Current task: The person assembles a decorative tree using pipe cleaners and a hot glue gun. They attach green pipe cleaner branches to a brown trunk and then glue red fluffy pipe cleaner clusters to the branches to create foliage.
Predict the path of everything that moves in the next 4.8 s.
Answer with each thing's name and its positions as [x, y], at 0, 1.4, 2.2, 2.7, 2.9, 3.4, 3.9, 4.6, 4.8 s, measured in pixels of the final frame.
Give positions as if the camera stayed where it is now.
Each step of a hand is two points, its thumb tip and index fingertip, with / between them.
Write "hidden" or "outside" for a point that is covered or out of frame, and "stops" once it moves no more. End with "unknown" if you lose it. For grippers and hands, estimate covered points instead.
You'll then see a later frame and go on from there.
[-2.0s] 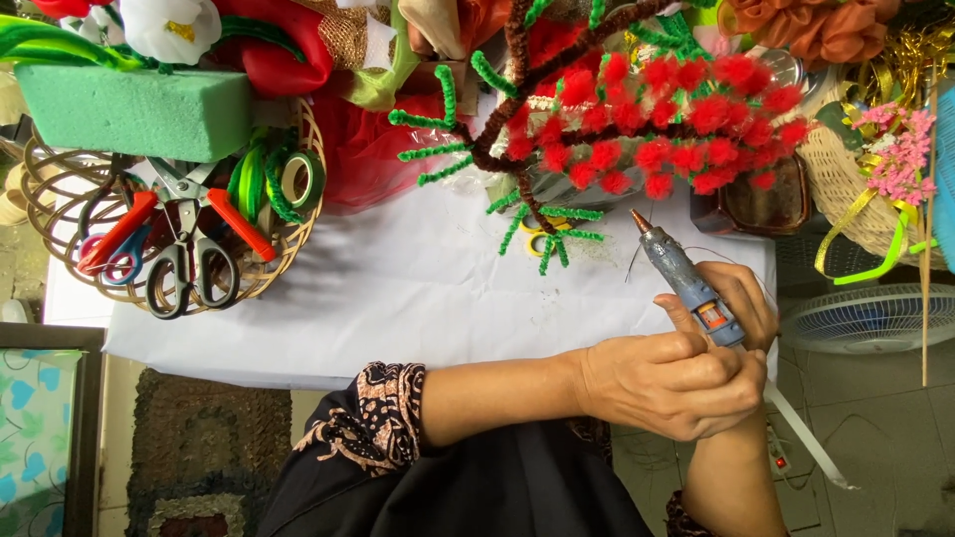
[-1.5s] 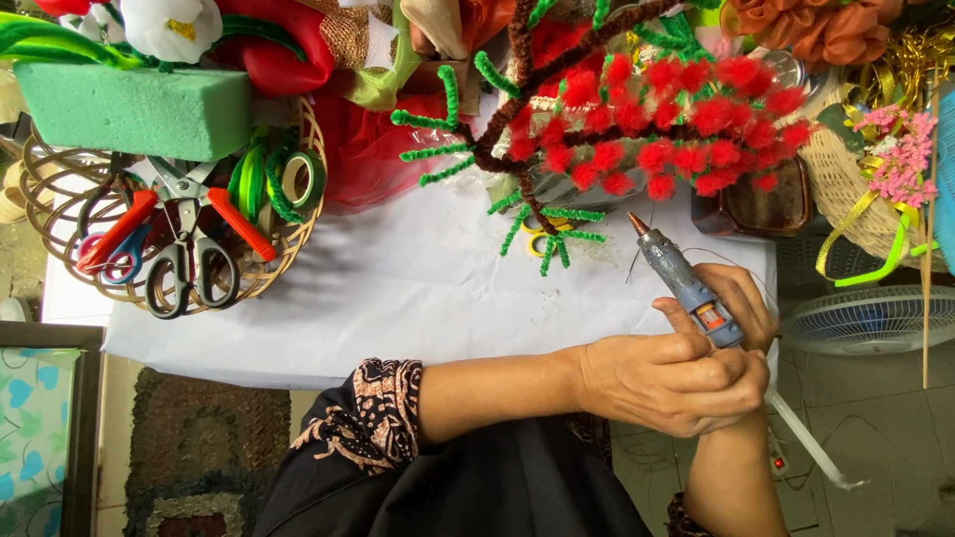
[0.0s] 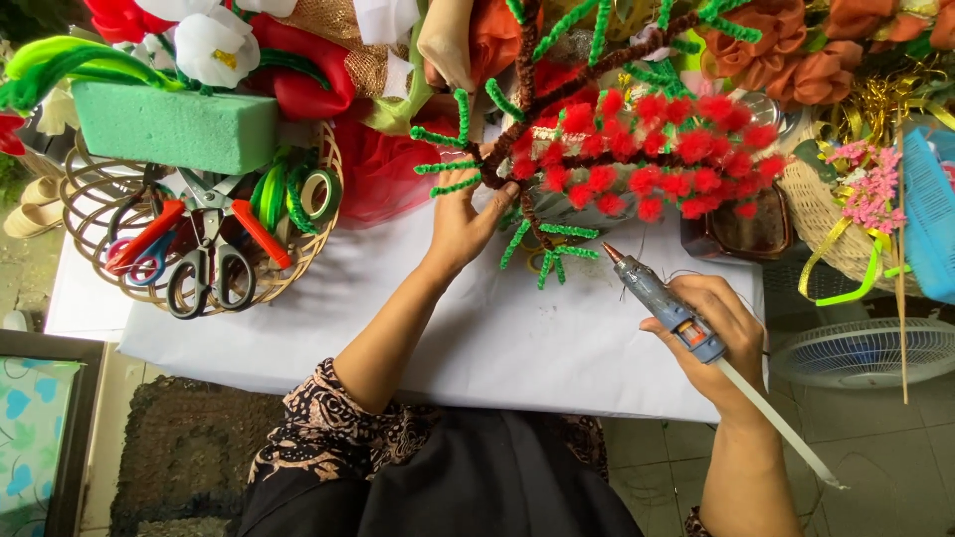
blue-gray hot glue gun: [662, 304] [643, 309] [628, 306] [625, 300] [627, 299] [630, 297] [615, 302] [600, 299] [618, 297]
pipe cleaner tree with red foliage: [549, 149] [504, 138] [463, 142] [464, 142] [467, 141] [454, 124] [468, 137] [487, 146] [489, 146]
left hand: [510, 194]/[499, 180] [467, 178]/[464, 175] [430, 182]/[427, 194] [428, 190]/[422, 170] [431, 190]/[424, 167] [425, 184]/[419, 164] [445, 189]/[439, 164] [465, 194]/[462, 183] [469, 194]/[464, 174]
right hand: [643, 317]/[664, 302] [619, 319]/[649, 305] [608, 319]/[635, 305] [607, 314]/[633, 298] [607, 312]/[634, 296] [611, 308]/[637, 294] [599, 316]/[623, 296] [586, 314]/[606, 293] [605, 313]/[626, 294]

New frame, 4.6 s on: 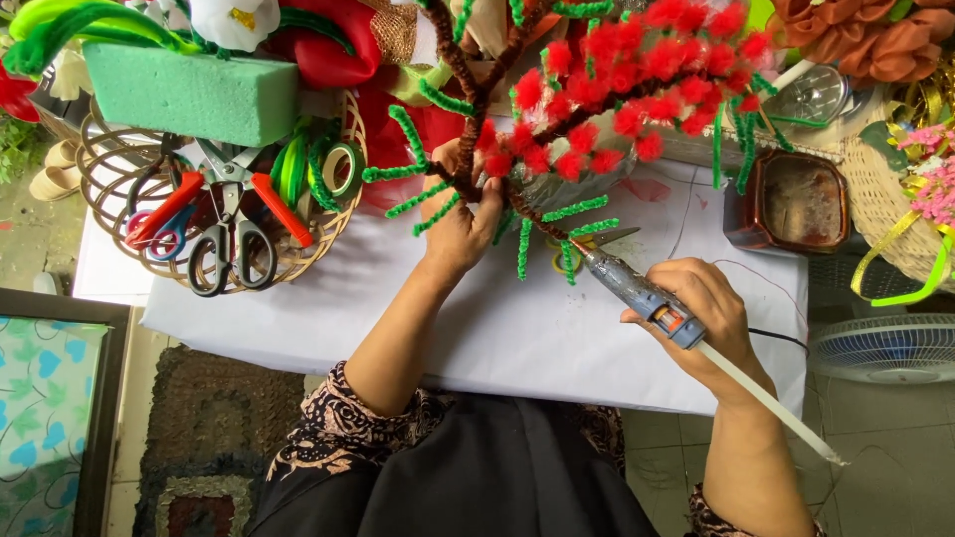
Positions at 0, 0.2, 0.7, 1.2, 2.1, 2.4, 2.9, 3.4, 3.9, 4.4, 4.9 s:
blue-gray hot glue gun: [640, 295] [658, 295] [682, 306] [693, 305] [679, 280] [675, 278] [670, 277] [671, 278] [678, 282] [686, 267] [857, 278]
left hand: [496, 175]/[493, 162] [501, 176]/[496, 153] [494, 174]/[495, 153] [499, 174]/[496, 155] [502, 176]/[493, 167] [495, 181]/[491, 162] [494, 183]/[494, 160] [494, 184]/[493, 161] [495, 183]/[491, 166] [493, 184]/[487, 160] [488, 185]/[475, 151]
right hand: [623, 310]/[647, 290] [643, 310]/[668, 291] [648, 321]/[679, 302] [649, 316]/[691, 297] [642, 299]/[689, 293] [641, 297]/[689, 293] [638, 294]/[689, 292] [642, 293]/[694, 293] [644, 295]/[694, 296] [653, 287]/[703, 283] [794, 283]/[816, 282]

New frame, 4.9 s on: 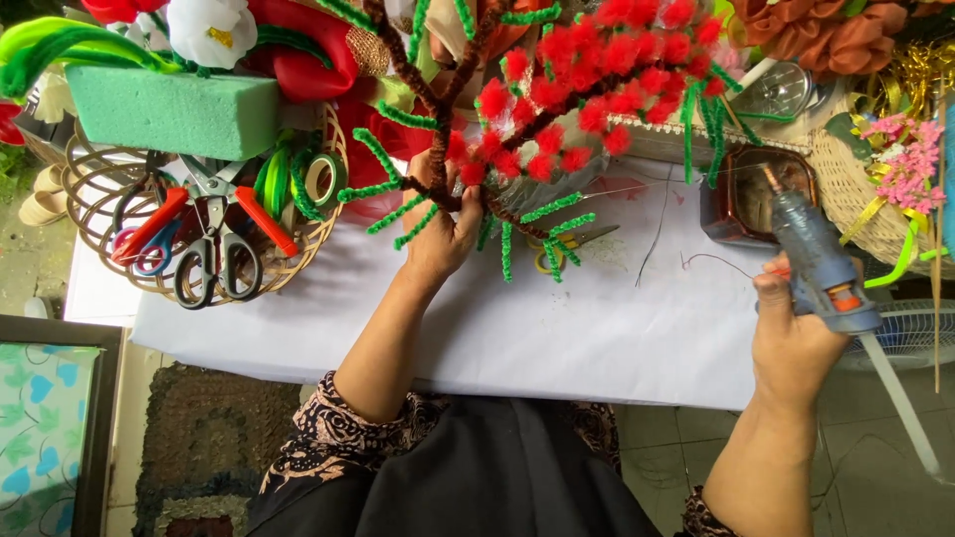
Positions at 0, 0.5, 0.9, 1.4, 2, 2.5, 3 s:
blue-gray hot glue gun: [815, 254] [812, 235] [783, 206] [779, 197] [815, 205] stops
pipe cleaner tree with red foliage: [498, 130] [506, 132] [498, 134] [493, 133] [488, 128] [482, 125] [475, 125]
left hand: [468, 186]/[455, 153] [473, 189]/[474, 164] [467, 196]/[464, 184] [465, 195]/[464, 187] [462, 190]/[462, 185] [457, 188]/[459, 180] [454, 193]/[448, 189]
right hand: [767, 267]/[789, 265] [770, 252]/[809, 246] [747, 225]/[790, 207] [751, 214]/[788, 204] [803, 262]/[816, 256] [681, 110]/[671, 118] [607, 91]/[608, 106]

